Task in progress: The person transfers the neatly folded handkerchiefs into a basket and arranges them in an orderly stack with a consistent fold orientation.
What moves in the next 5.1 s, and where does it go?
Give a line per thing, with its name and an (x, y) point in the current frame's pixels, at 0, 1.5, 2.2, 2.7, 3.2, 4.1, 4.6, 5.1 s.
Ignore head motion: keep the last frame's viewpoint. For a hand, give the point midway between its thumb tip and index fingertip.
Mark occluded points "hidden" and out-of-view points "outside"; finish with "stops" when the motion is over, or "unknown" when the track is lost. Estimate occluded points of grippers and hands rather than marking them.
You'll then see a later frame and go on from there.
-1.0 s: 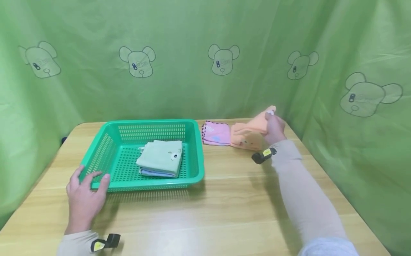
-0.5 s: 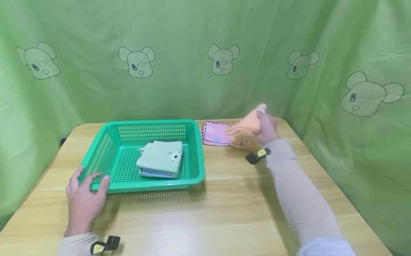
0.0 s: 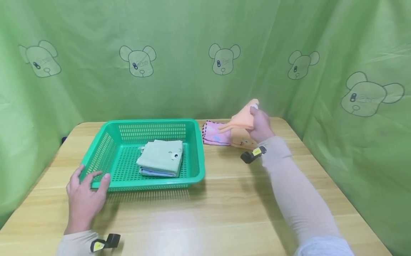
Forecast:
orange folded handkerchief: (243, 118) (222, 117) (215, 118) (209, 118) (204, 118) (194, 116) (185, 119) (180, 124)
right hand: (259, 107) (237, 105) (230, 106) (224, 106) (220, 104) (212, 101) (205, 107) (200, 115)

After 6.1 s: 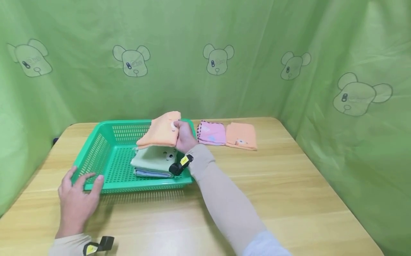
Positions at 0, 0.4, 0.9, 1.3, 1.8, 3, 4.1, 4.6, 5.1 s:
orange folded handkerchief: (161, 131) (155, 137) (152, 145) (154, 151) stops
right hand: (182, 121) (175, 126) (170, 134) (178, 145) (189, 140) (175, 136) (180, 128) (195, 117) (219, 118)

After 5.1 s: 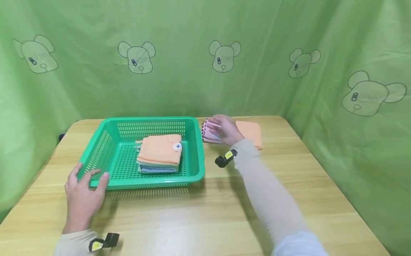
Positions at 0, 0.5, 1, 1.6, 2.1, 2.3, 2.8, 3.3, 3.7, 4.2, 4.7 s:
right hand: (224, 117) (240, 120) (250, 124) (264, 128) (271, 135) (269, 137) (269, 142) (268, 136) (268, 132) (270, 129) (270, 124)

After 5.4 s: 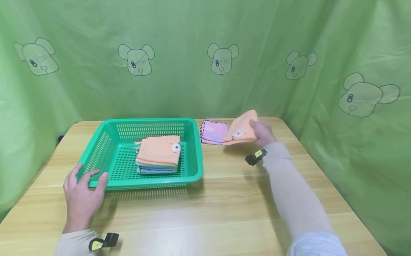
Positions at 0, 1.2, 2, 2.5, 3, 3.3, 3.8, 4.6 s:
orange folded handkerchief: (242, 128) (228, 122) (220, 117) (213, 115) (204, 115) (199, 116) (193, 118) (185, 122)
right hand: (259, 121) (247, 115) (240, 109) (233, 106) (224, 105) (219, 107) (213, 109) (205, 113)

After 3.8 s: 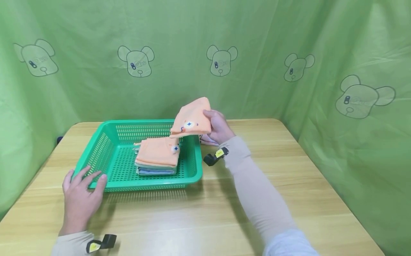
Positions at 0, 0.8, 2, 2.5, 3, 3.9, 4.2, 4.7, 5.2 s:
orange folded handkerchief: (192, 119) (184, 123) (166, 130) (158, 134) (159, 143) stops
right hand: (212, 110) (204, 114) (186, 121) (179, 127) (182, 141) (186, 143) (185, 141) (187, 133) (188, 125)

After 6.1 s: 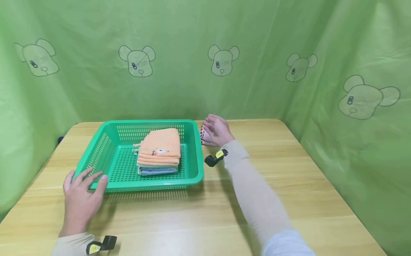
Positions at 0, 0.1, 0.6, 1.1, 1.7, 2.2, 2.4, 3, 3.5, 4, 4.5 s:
pink handkerchief with dotted trim: (207, 135) (207, 135) (207, 135) (215, 134) (214, 134) (213, 133) (213, 133) (215, 133) (219, 140) (218, 147) (222, 136)
right hand: (218, 116) (221, 118) (234, 130) (237, 137) (232, 138) (231, 133) (231, 132) (233, 133) (236, 135) (233, 130) (235, 130)

